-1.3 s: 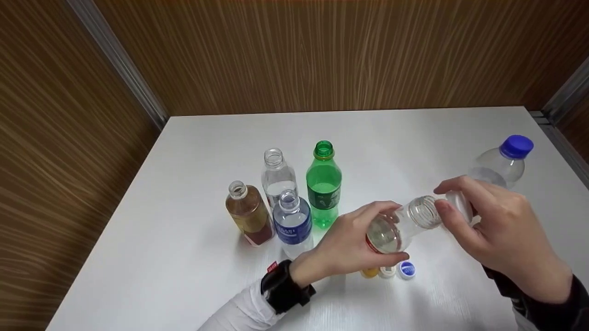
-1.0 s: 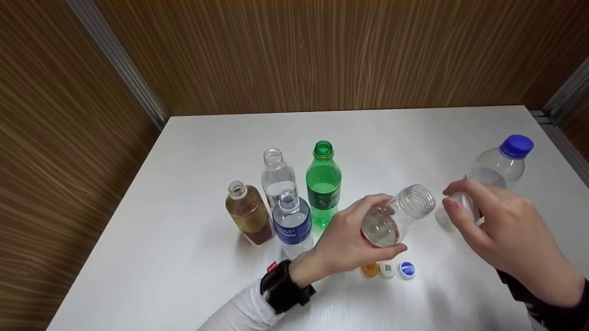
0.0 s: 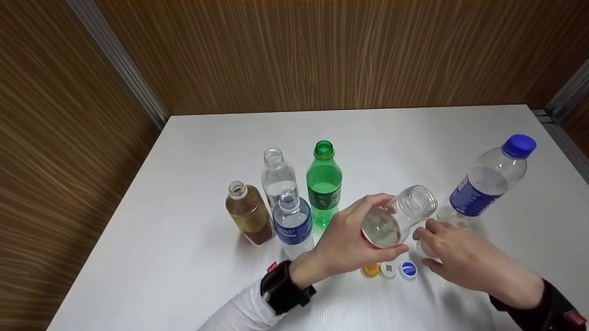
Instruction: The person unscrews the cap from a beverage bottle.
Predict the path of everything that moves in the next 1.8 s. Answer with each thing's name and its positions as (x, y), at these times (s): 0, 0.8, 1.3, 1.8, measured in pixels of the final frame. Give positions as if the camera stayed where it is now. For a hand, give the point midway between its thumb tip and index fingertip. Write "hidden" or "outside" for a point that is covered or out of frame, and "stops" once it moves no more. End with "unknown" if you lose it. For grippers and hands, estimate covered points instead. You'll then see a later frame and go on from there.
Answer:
right hand: (424, 250) (428, 266) (427, 270) (426, 270)

